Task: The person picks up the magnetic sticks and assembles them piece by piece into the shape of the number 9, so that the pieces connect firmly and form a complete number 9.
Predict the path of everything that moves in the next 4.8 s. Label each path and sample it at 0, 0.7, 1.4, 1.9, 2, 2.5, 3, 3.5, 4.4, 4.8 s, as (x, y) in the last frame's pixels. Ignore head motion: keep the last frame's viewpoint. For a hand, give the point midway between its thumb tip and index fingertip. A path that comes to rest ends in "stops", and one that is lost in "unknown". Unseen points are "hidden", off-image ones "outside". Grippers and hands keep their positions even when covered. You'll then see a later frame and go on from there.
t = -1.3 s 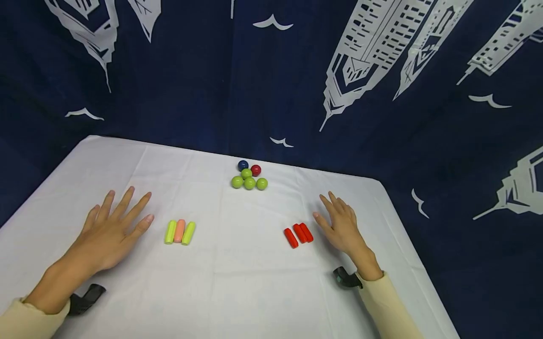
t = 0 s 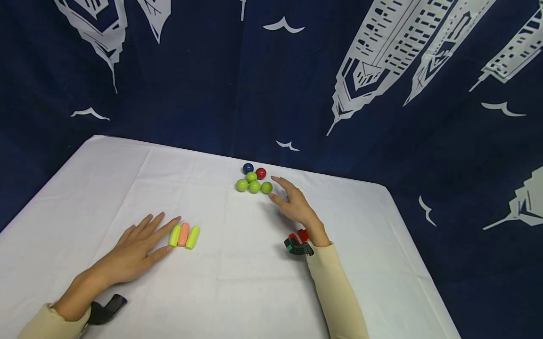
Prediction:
green magnetic ball: (266, 188) (267, 189) (267, 199) (272, 212) (273, 214) (268, 219) stops
yellow-green magnetic stick: (175, 234) (175, 234) (175, 234) (175, 234) (175, 234) (174, 234) (170, 229) (173, 221) (242, 203) (253, 215)
left hand: (183, 232) (182, 235) (181, 233) (184, 233) (184, 231) (181, 233) (172, 232) (176, 224) (248, 205) (258, 215)
right hand: (276, 186) (271, 193) (269, 198) (273, 213) (273, 213) (270, 218) stops

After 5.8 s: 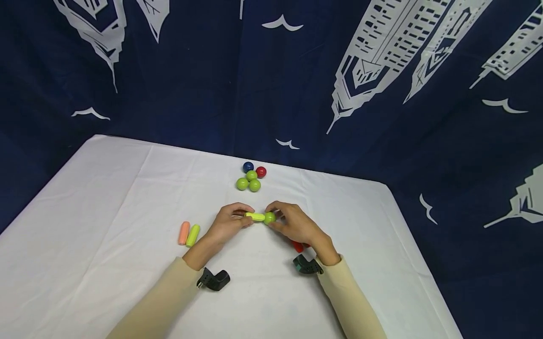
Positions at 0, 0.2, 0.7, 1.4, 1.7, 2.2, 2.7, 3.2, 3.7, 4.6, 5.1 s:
green magnetic ball: (242, 184) (242, 184) (242, 184) (242, 184) (242, 184) (243, 184) (243, 185) (240, 190) (239, 203) (241, 215) (240, 215)
left hand: (259, 216) (257, 216) (245, 204) (243, 182) (243, 178) (248, 179) (250, 183) (246, 187) (248, 203) (248, 213) (249, 214)

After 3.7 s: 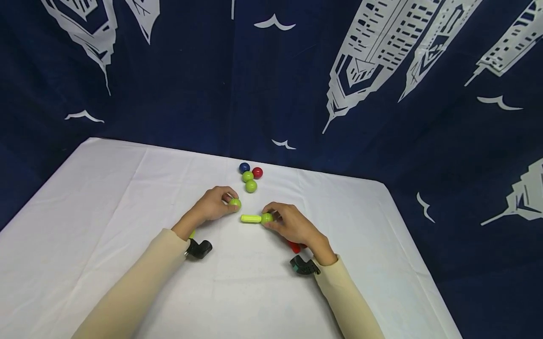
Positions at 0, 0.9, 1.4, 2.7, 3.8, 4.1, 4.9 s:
green magnetic ball: (235, 204) (236, 216) stops
yellow-green magnetic stick: (192, 235) (192, 235) (192, 235) (192, 235) (188, 236) (194, 231) (208, 223)
left hand: (244, 203) (244, 214) (245, 215) (197, 240) (199, 243) (203, 236) (216, 227)

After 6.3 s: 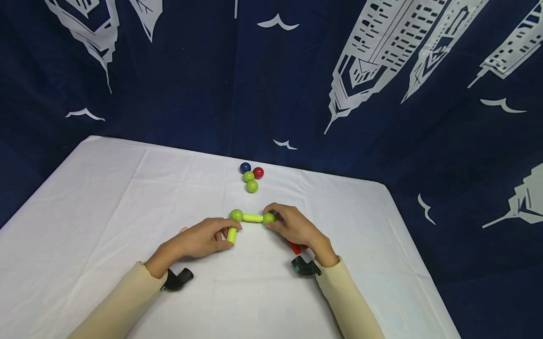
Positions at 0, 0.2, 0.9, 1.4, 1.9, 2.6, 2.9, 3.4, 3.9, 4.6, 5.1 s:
green magnetic ball: (251, 186) (251, 186) (251, 186) (251, 186) (251, 186) (251, 186) (251, 186) (251, 186) (251, 186) (253, 195) (257, 200)
right hand: (271, 220) (270, 219) (270, 220) (270, 220) (270, 220) (270, 219) (270, 214) (263, 190) (264, 187) (256, 200) (257, 203)

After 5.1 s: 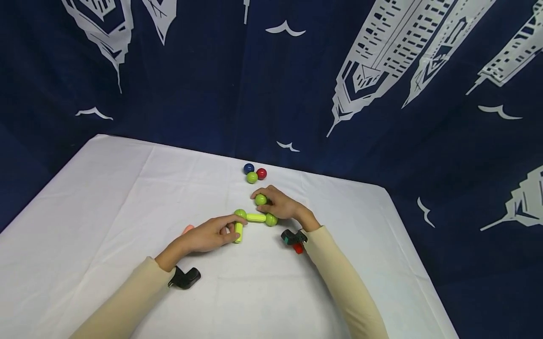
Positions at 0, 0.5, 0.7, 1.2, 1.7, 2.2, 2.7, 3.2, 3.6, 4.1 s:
green magnetic ball: (260, 200) (265, 197) (263, 210) (249, 236) (244, 240) (244, 241) (238, 239) stops
right hand: (260, 203) (267, 200) (264, 213) (253, 240) (249, 243) (248, 245) (251, 243) (279, 233) (301, 229) (316, 232)

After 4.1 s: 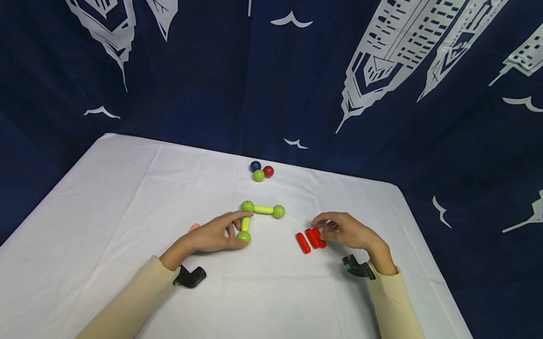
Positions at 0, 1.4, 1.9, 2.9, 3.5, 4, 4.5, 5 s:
red magnetic stick: (320, 237) (321, 226) (309, 222) (270, 236) (265, 240) stops
right hand: (324, 232) (322, 230) (309, 224) (276, 237) (270, 241) (270, 241) (270, 243) (276, 237)

